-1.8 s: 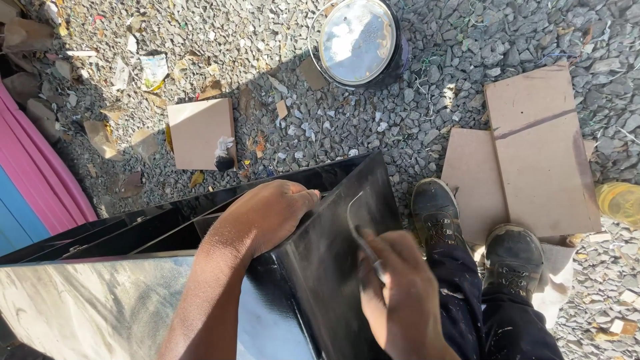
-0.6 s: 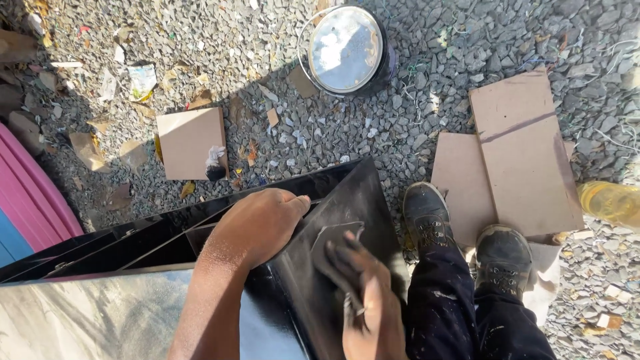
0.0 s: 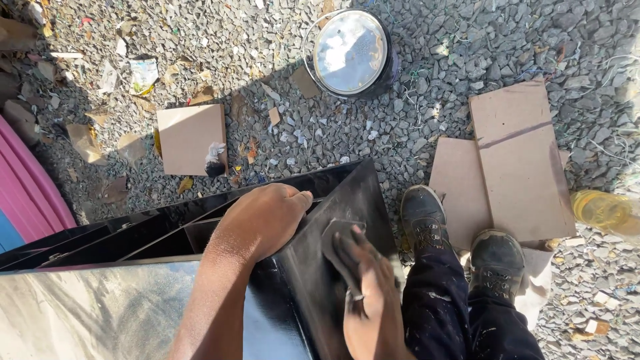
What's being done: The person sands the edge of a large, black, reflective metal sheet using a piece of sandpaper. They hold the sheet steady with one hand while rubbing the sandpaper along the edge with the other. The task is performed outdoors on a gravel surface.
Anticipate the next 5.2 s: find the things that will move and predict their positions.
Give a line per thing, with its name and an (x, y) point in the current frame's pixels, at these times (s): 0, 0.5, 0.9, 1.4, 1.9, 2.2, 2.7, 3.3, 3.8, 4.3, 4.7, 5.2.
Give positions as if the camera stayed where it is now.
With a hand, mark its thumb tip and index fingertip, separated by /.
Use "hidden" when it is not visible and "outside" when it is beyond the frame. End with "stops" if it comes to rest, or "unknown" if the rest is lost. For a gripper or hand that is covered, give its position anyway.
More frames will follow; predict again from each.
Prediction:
dark gray piece of sandpaper: (340, 250) (321, 261) (315, 242) (325, 255) (337, 298) (327, 260) (354, 232) (341, 258) (332, 278) (354, 238) (359, 233) (346, 254)
left hand: (301, 196)/(294, 220) (285, 175)/(276, 208) (301, 200)/(290, 216) (306, 207)/(285, 229) (306, 208)/(289, 231) (305, 211)/(290, 235) (296, 197)/(283, 221) (310, 214)/(290, 214) (306, 211)/(310, 235) (303, 212)/(295, 240) (317, 210)/(302, 240) (308, 225)/(319, 219)
right hand: (350, 288)/(344, 241) (320, 305)/(326, 262) (323, 281)/(320, 238) (319, 302)/(325, 251) (336, 334)/(339, 313) (325, 306)/(327, 259) (357, 255)/(350, 220) (349, 305)/(334, 251) (312, 322)/(308, 280) (358, 271)/(339, 232) (375, 272)/(356, 228) (346, 300)/(334, 241)

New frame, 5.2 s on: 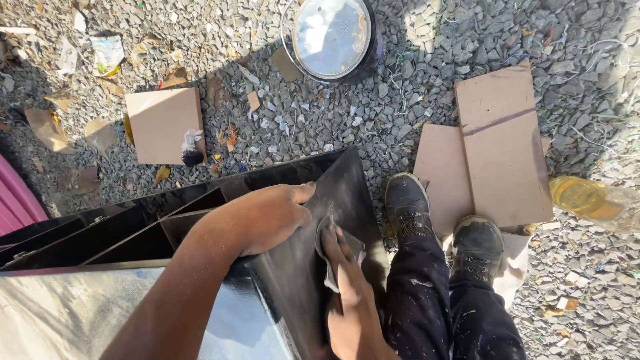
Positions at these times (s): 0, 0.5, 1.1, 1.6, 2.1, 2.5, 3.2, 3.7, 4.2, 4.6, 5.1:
dark gray piece of sandpaper: (334, 248) (330, 195) (329, 253) (324, 210) (330, 205) (331, 191) (339, 203) (335, 197) (335, 207) (335, 187) (328, 227)
left hand: (295, 220)/(306, 213) (296, 219)/(307, 200) (290, 219)/(305, 193) (283, 219)/(313, 189) (290, 223)/(307, 182) (290, 216)/(317, 193) (297, 210)/(305, 187) (294, 174)/(283, 202) (299, 183)/(289, 204) (303, 200)/(305, 190) (294, 210)/(300, 184)
right hand: (335, 294)/(322, 236) (349, 214)/(335, 187) (316, 298)/(335, 240) (338, 257)/(329, 198) (344, 251)/(333, 199) (340, 229)/(336, 184) (349, 231)/(340, 191) (331, 222)/(324, 189) (343, 247)/(328, 199) (340, 214)/(327, 185) (336, 263)/(319, 231)

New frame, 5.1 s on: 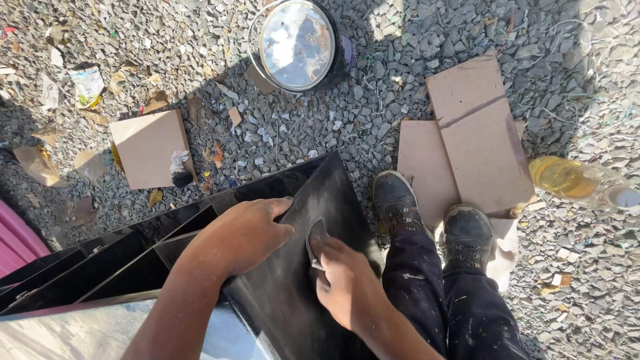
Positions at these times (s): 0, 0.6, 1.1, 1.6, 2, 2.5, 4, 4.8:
dark gray piece of sandpaper: (316, 243) (315, 213) (323, 247) (319, 206) (324, 206) (320, 234) (322, 237) (333, 198)
left hand: (278, 234)/(284, 205) (275, 235)/(295, 212) (279, 220)/(286, 211) (280, 216)/(290, 208) (278, 226)/(297, 214) (282, 233)/(297, 211) (289, 222)/(292, 205) (291, 230)/(291, 206)
right hand: (327, 277)/(308, 248) (327, 242)/(308, 216) (330, 287)/(309, 258) (324, 229)/(313, 213) (323, 223)/(314, 219) (325, 269)/(306, 241) (316, 261)/(308, 244) (338, 215)/(327, 204)

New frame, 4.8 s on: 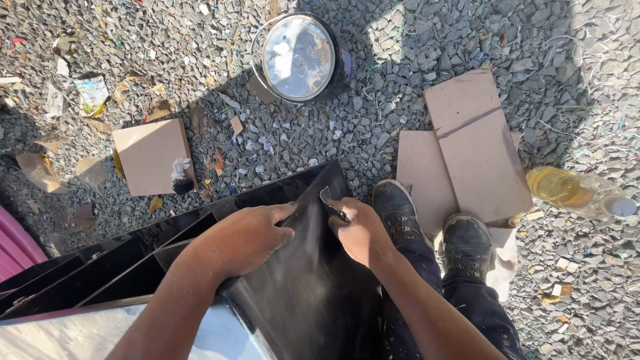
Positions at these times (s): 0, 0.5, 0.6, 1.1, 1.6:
dark gray piece of sandpaper: (330, 202) (356, 220) (347, 228) (319, 245) (315, 248)
left hand: (289, 231)/(289, 208) (301, 194)/(299, 195) (298, 200)/(294, 208) (263, 288)/(258, 251) (255, 286)/(273, 236)
right hand: (335, 218)/(324, 208) (354, 237)/(351, 218) (350, 250)/(343, 227) (319, 265)/(313, 263) (324, 271)/(302, 253)

